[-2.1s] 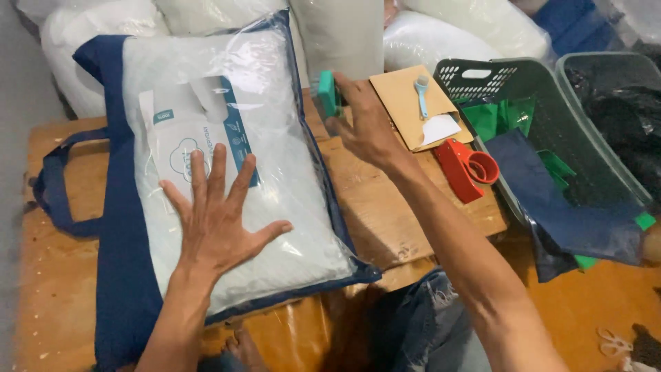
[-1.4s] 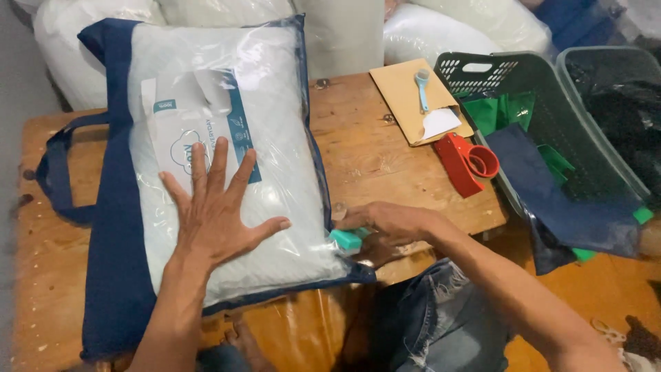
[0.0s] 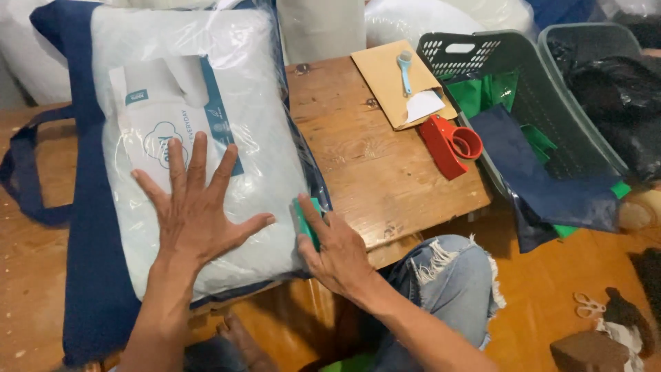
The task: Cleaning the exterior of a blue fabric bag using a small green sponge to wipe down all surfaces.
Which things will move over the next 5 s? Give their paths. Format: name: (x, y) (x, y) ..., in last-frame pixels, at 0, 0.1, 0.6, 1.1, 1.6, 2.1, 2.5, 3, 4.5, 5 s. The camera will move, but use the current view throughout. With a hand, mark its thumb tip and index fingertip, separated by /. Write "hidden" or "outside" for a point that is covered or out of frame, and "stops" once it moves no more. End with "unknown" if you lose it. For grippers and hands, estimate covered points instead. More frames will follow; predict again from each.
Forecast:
blue fabric bag with pillow: (181, 160) (179, 159) (180, 169) (190, 179) (202, 175) (172, 156) (293, 126) (376, 165) (237, 138) (227, 133)
small green scrub brush: (308, 221) (316, 225) (344, 244) (356, 213) (310, 194) (295, 211) (419, 172) hidden (306, 130) (242, 180)
left hand: (271, 222)/(231, 146) (272, 219)/(231, 147) (268, 217)/(226, 145) (267, 226)/(218, 152) (111, 199)/(105, 230) (148, 317)/(92, 156) (130, 201)/(309, 110) (274, 172)/(272, 179) (194, 147)/(132, 143) (203, 164)/(128, 153)
right hand: (303, 239)/(302, 197) (309, 242)/(308, 203) (342, 260)/(337, 223) (354, 225)/(368, 184) (315, 200)/(313, 202) (295, 211)/(288, 210) (427, 177)/(401, 159) (409, 184)/(413, 159) (296, 140)/(318, 112) (236, 197)/(226, 162)

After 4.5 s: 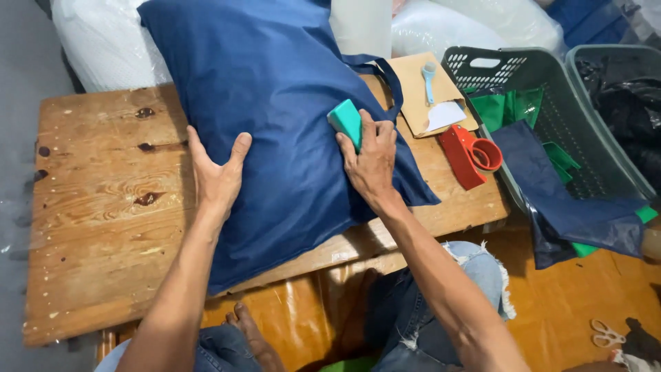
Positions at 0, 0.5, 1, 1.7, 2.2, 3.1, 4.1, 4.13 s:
blue fabric bag with pillow: (284, 129) (276, 124) (282, 119) (283, 129) (275, 95) (270, 98) (267, 112) (266, 112)
small green scrub brush: (348, 126) (290, 166) (289, 176) (352, 155) (325, 126) (217, 257) (236, 226) (237, 234)
left hand: (247, 134)/(190, 127) (253, 150)/(187, 135) (272, 186)/(201, 158) (262, 158)/(227, 145) (236, 136)/(171, 116) (271, 153)/(270, 126) (268, 158)/(263, 129) (267, 158)/(261, 129)
right hand: (338, 135)/(361, 110) (282, 182)/(278, 148) (288, 195)/(280, 160) (345, 166)/(366, 136) (315, 140)/(339, 107) (240, 258)/(217, 237) (246, 229)/(237, 212) (249, 235)/(239, 220)

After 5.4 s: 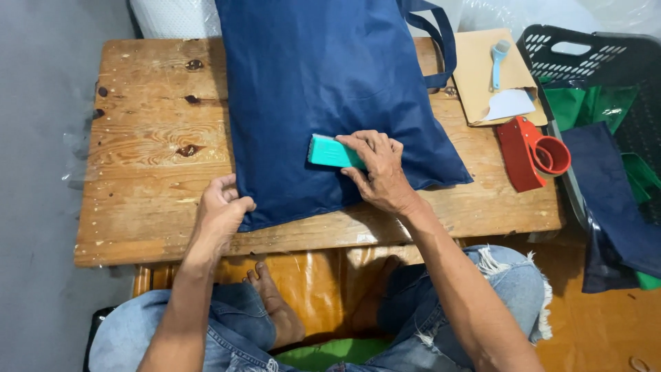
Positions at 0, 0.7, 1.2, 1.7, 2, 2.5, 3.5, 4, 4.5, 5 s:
small green scrub brush: (336, 153) (336, 153) (336, 153) (336, 153) (336, 154) (336, 154) (337, 154) (336, 153) (331, 178) (361, 146)
left hand: (252, 204)/(234, 178) (260, 197)/(246, 179) (261, 199)/(248, 181) (263, 201)/(253, 184) (258, 201)/(257, 187) (258, 200)/(256, 190) (264, 196)/(225, 181) (255, 202)/(240, 186) (340, 126)/(346, 104) (339, 129)/(349, 101)
right hand: (339, 168)/(338, 137) (338, 167)/(338, 137) (339, 167)/(339, 137) (340, 168)/(339, 137) (340, 169)/(339, 139) (340, 168)/(338, 138) (340, 169)/(340, 139) (341, 168)/(339, 137) (344, 177)/(333, 165) (376, 145)/(364, 129)

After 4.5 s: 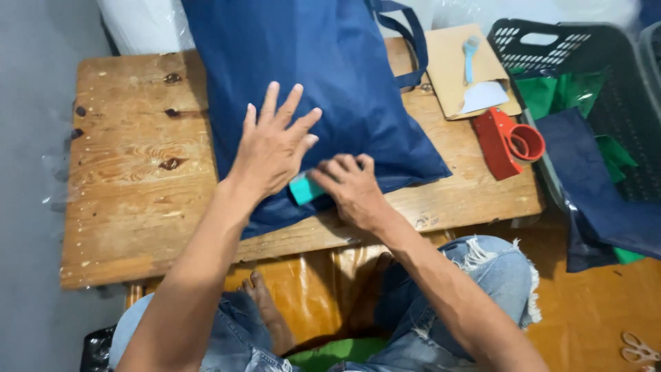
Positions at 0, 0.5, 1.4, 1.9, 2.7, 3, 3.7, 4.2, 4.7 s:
blue fabric bag with pillow: (299, 98) (299, 98) (297, 79) (299, 73) (296, 76) (293, 81) (297, 98) (304, 92) (297, 100)
small green scrub brush: (308, 187) (334, 154) (373, 139) (414, 153) (440, 155) (377, 119) (333, 212) (290, 196) (249, 191)
left hand: (312, 136)/(316, 114) (313, 139)/(319, 111) (324, 152)/(329, 113) (323, 151)/(331, 111) (327, 155)/(329, 112) (319, 144)/(324, 112) (302, 141)/(292, 96) (296, 131)/(296, 95) (296, 137)/(286, 93)
right hand: (321, 185)/(309, 174) (348, 151)/(336, 137) (360, 153)/(382, 113) (397, 163)/(422, 131) (427, 166)/(440, 138) (382, 140)/(390, 106) (353, 218)/(335, 195) (301, 211)/(293, 185) (253, 193)/(249, 174)

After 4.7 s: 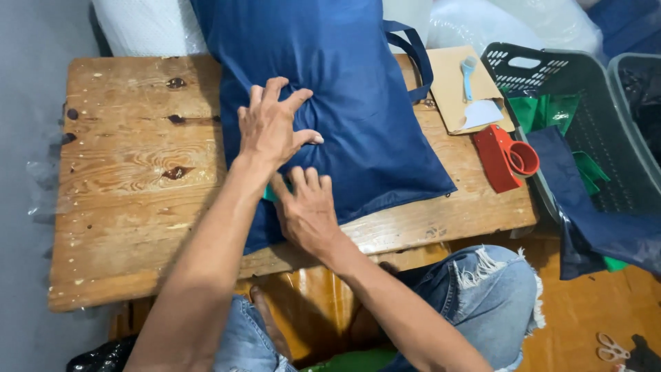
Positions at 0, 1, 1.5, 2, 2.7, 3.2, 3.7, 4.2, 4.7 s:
blue fabric bag with pillow: (315, 103) (318, 98) (322, 94) (321, 91) (327, 97) (318, 88) (315, 84) (322, 84) (322, 84)
small green scrub brush: (271, 193) (274, 201) (276, 205) (322, 218) (378, 218) (401, 149) (435, 164) (412, 103) (417, 140)
left hand: (316, 140)/(309, 95) (326, 126)/(312, 96) (307, 87)/(314, 98) (333, 141)/(317, 89) (339, 144)/(325, 93) (348, 155)/(315, 89) (342, 153)/(301, 91) (318, 145)/(242, 116) (320, 142)/(250, 113)
right hand: (274, 196)/(272, 176) (257, 202)/(260, 196) (293, 213)/(283, 190) (334, 228)/(324, 205) (391, 214)/(384, 209) (389, 160)/(411, 123) (433, 174)/(449, 149) (413, 115)/(418, 89) (417, 150)/(420, 134)

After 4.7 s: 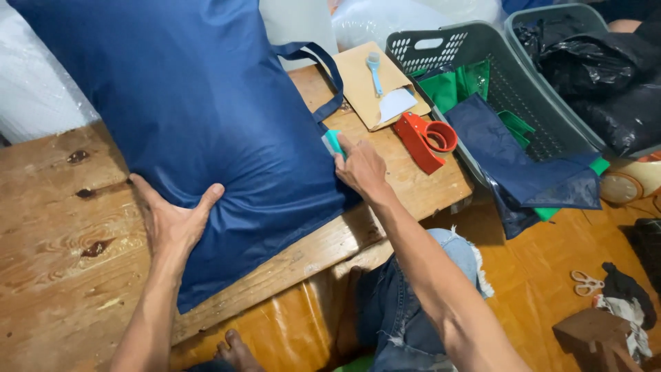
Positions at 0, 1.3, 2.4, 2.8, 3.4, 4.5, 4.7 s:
blue fabric bag with pillow: (201, 126) (186, 130) (198, 139) (175, 157) (187, 145) (187, 144) (185, 139)
small green scrub brush: (334, 146) (212, 230) (211, 170) (246, 216) (151, 26) (312, 121) (198, 175)
left hand: (217, 186)/(135, 177) (253, 248)/(154, 241) (257, 246)/(174, 220) (224, 220)/(139, 194) (263, 216)/(175, 182) (269, 229)/(179, 186) (267, 229)/(175, 188)
right hand: (336, 156)/(336, 138) (239, 226)/(204, 210) (239, 168)/(205, 151) (271, 215)/(230, 196) (138, 51)/(140, 6) (312, 129)/(320, 107) (214, 195)/(180, 174)

